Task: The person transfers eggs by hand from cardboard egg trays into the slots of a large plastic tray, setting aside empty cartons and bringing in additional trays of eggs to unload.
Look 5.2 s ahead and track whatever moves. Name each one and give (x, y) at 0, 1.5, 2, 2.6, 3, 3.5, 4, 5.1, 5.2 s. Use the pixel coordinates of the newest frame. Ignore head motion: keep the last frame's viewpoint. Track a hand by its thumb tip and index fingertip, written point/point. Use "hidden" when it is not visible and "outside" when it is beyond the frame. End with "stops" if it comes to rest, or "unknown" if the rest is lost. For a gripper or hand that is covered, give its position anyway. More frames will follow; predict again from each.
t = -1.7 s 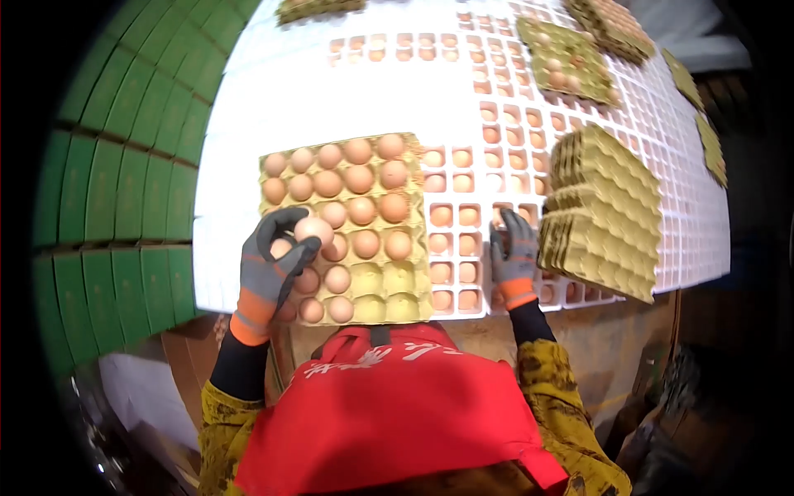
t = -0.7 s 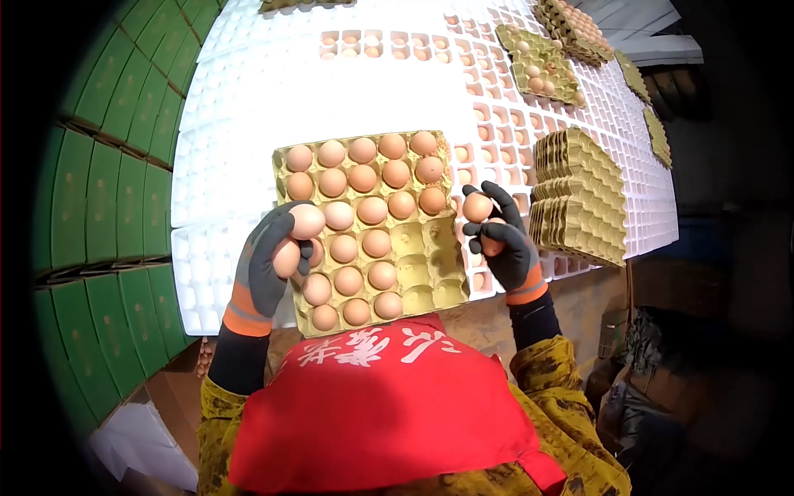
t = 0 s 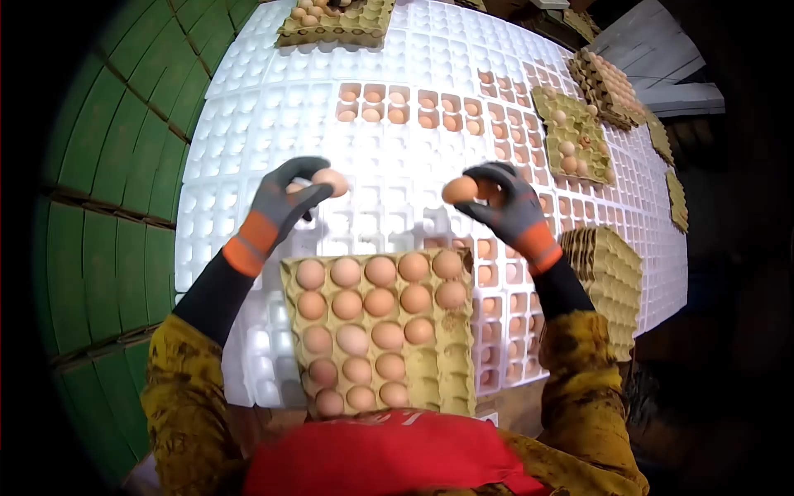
handful of brown eggs: (318, 186) (386, 135) (386, 135) (386, 135) (386, 135) (386, 135) hidden hidden hidden
handful of brown eggs: (471, 190) (451, 144) (451, 144) (451, 144) (451, 144) (451, 144) hidden hidden hidden
handful of brown eggs: hidden (409, 324) (410, 291) (372, 253) (375, 154) (378, 153) (370, 157) stops
handful of brown eggs: hidden (457, 299) (450, 268) (428, 260) (451, 159) (452, 165) stops
left hand: (330, 185)/(326, 169) (417, 351)/(429, 327) (421, 319)/(427, 295) (379, 289)/(372, 267) (385, 158)/(372, 146) (381, 151)/(383, 132) (311, 191)/(320, 168) (372, 420)/(377, 404) (361, 414)/(371, 394)
right hand: (463, 205)/(469, 175) (455, 313)/(457, 282) (454, 281)/(456, 250) (425, 280)/(427, 240) (439, 171)/(453, 151) (474, 148)/(470, 138) (496, 222)/(495, 200) (401, 417)/(402, 392) (401, 420)/(405, 389)

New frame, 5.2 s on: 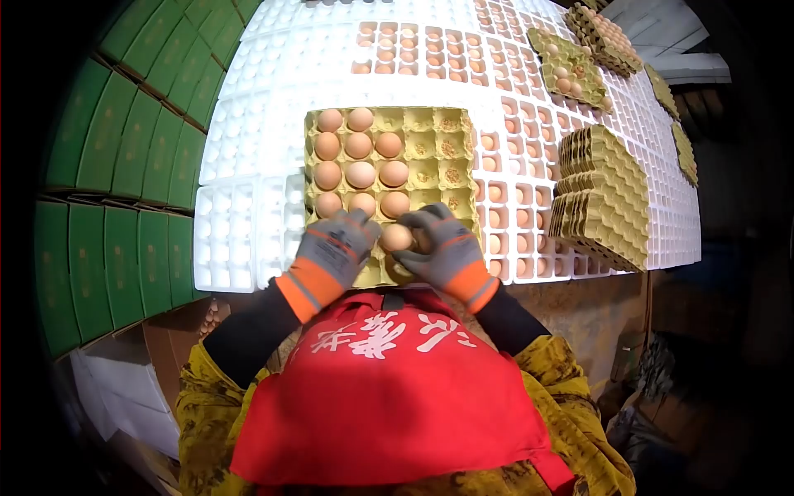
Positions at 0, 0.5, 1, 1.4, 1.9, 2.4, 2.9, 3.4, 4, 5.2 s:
handful of brown eggs: (354, 236) (357, 205) (404, 76) (391, 81) (386, 89) stops
handful of brown eggs: (402, 237) (401, 199) (445, 83) (460, 89) (461, 97) (461, 97) (461, 97) (461, 97) (461, 97) hidden
handful of brown eggs: hidden hidden hidden hidden hidden (360, 173) (352, 142) (326, 105) (328, 99) (370, 98)
handful of brown eggs: hidden hidden hidden hidden hidden (396, 164) (402, 126) (361, 113) (476, 89) (437, 92)
left hand: (360, 258)/(373, 230) (354, 225)/(363, 193) (414, 81)/(410, 68) (378, 77)/(390, 62) (299, 75)/(305, 70) (363, 188)/(369, 158) (351, 158)/(362, 136) (321, 113)/(332, 98) (315, 114)/(330, 94) (364, 110)/(373, 97)
right hand: (400, 255)/(407, 215) (404, 220)/(403, 194) (437, 90)/(447, 77) (485, 77)/(482, 70) (486, 112)/(479, 96) (396, 172)/(393, 150) (397, 133)/(397, 106) (362, 128)/(365, 102) (469, 96)/(474, 82) (430, 80)/(424, 71)

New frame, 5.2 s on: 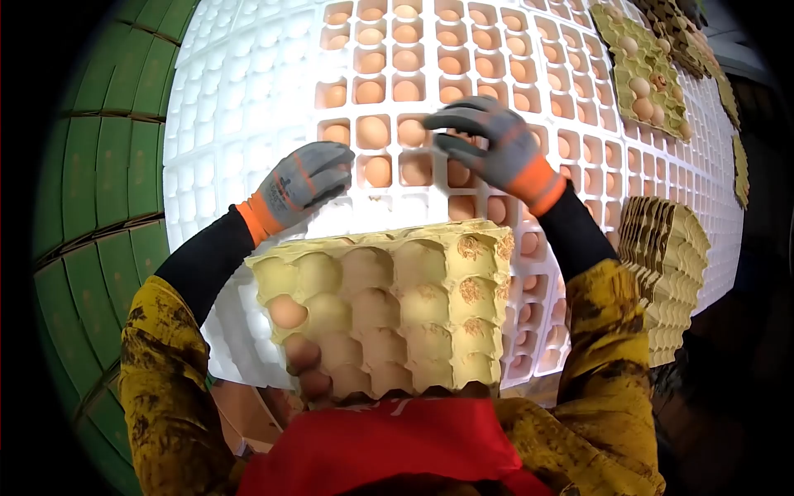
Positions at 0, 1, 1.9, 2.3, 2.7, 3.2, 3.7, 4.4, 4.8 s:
handful of brown eggs: (310, 370) (338, 402) (311, 415) (323, 382) (222, 300) (277, 104) (247, 93) (288, 71) (290, 76)
handful of brown eggs: hidden (268, 375) (318, 426) (307, 385) (348, 188) (311, 52) (283, 55) (291, 36) (291, 36)
left hand: (338, 189)/(347, 174) (334, 454)/(323, 429) (286, 458)/(285, 436) (331, 425)/(323, 411) (218, 335)/(201, 298) (276, 108)/(266, 86) (250, 93)/(240, 74) (285, 70)/(285, 58) (303, 76)/(302, 69)
right hand: (443, 142)/(431, 124) (291, 383)/(277, 359) (324, 437)/(289, 406) (322, 396)/(303, 377) (338, 218)/(348, 165) (296, 64)/(298, 51) (281, 44)/(269, 35) (504, 84)/(492, 66) (511, 154)/(500, 134)

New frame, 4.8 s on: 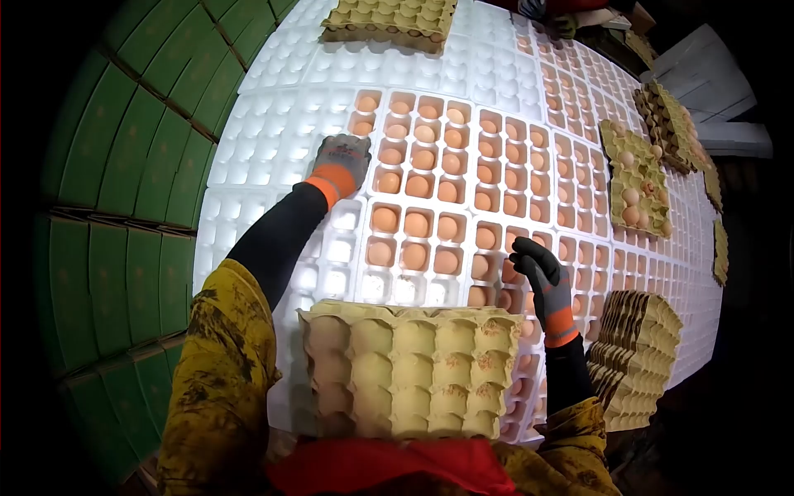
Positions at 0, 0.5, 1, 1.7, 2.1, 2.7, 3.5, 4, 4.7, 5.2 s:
yellow cardboard egg tray: (409, 374) (409, 374) (559, 375) (645, 351) (655, 377) (649, 367) stops
yellow cardboard tray of eggs: hidden hidden (376, 354) (376, 354) (376, 354) (394, 356) (506, 351) (538, 336) (536, 349) (536, 349)
stack of empty cardboard trays: (635, 353) (635, 353) (635, 353) (635, 353) (648, 393) (641, 371) stops
handful of brown eggs: (354, 151) (354, 171) hidden hidden hidden hidden hidden hidden hidden hidden
handful of brown eggs: hidden hidden hidden hidden hidden hidden hidden hidden (465, 423) (475, 388)
handful of brown eggs: hidden hidden hidden hidden hidden hidden hidden hidden (530, 425) (531, 400)
left hand: (366, 155)/(364, 148) (262, 322)/(262, 295) outside/(337, 469) (351, 450)/(336, 419) (334, 456)/(312, 430) (305, 391)/(320, 373) (426, 403)/(416, 378) (482, 365)/(468, 348) (460, 432)/(465, 401) (477, 396)/(478, 374)
right hand: (528, 259)/(521, 242) (509, 411)/(521, 379) (614, 452)/(644, 416) (672, 388)/(677, 373) (683, 385)/(703, 363) (525, 430)/(538, 393) (581, 376)/(564, 364) (605, 354)/(599, 340) (527, 436)/(534, 409) (530, 406)/(535, 382)

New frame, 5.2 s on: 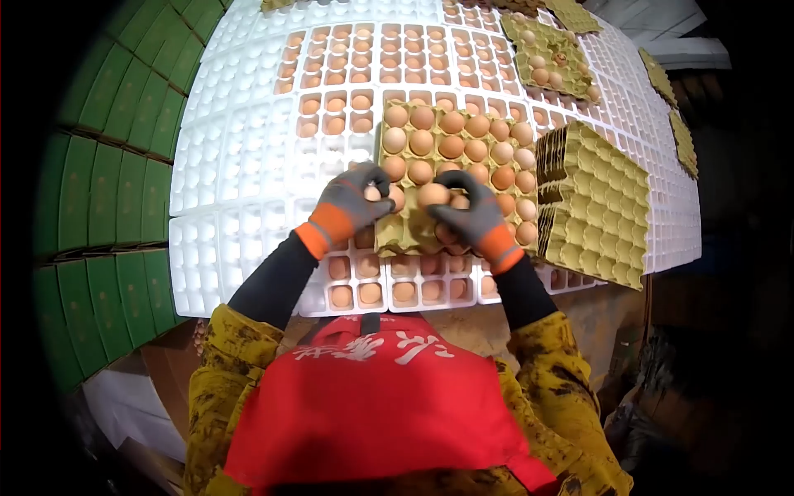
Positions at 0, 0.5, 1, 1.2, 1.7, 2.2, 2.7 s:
handful of brown eggs: (385, 196) (354, 192) (385, 181) (392, 166) (338, 200) (347, 229) (245, 171)
handful of brown eggs: (442, 197) (439, 191) (443, 169) (423, 170) (479, 197) (455, 196) (292, 153)
left hand: (387, 203)/(384, 182) (338, 167)/(366, 160) (398, 204)/(403, 180) (399, 176)/(403, 156) (346, 181)/(357, 175) (346, 221)/(353, 206) (255, 173)/(243, 155)
right hand: (441, 202)/(439, 177) (433, 196)/(424, 173) (437, 179)/(435, 157) (426, 181)/(426, 160) (472, 200)/(479, 184) (458, 195)/(446, 178) (284, 166)/(298, 141)

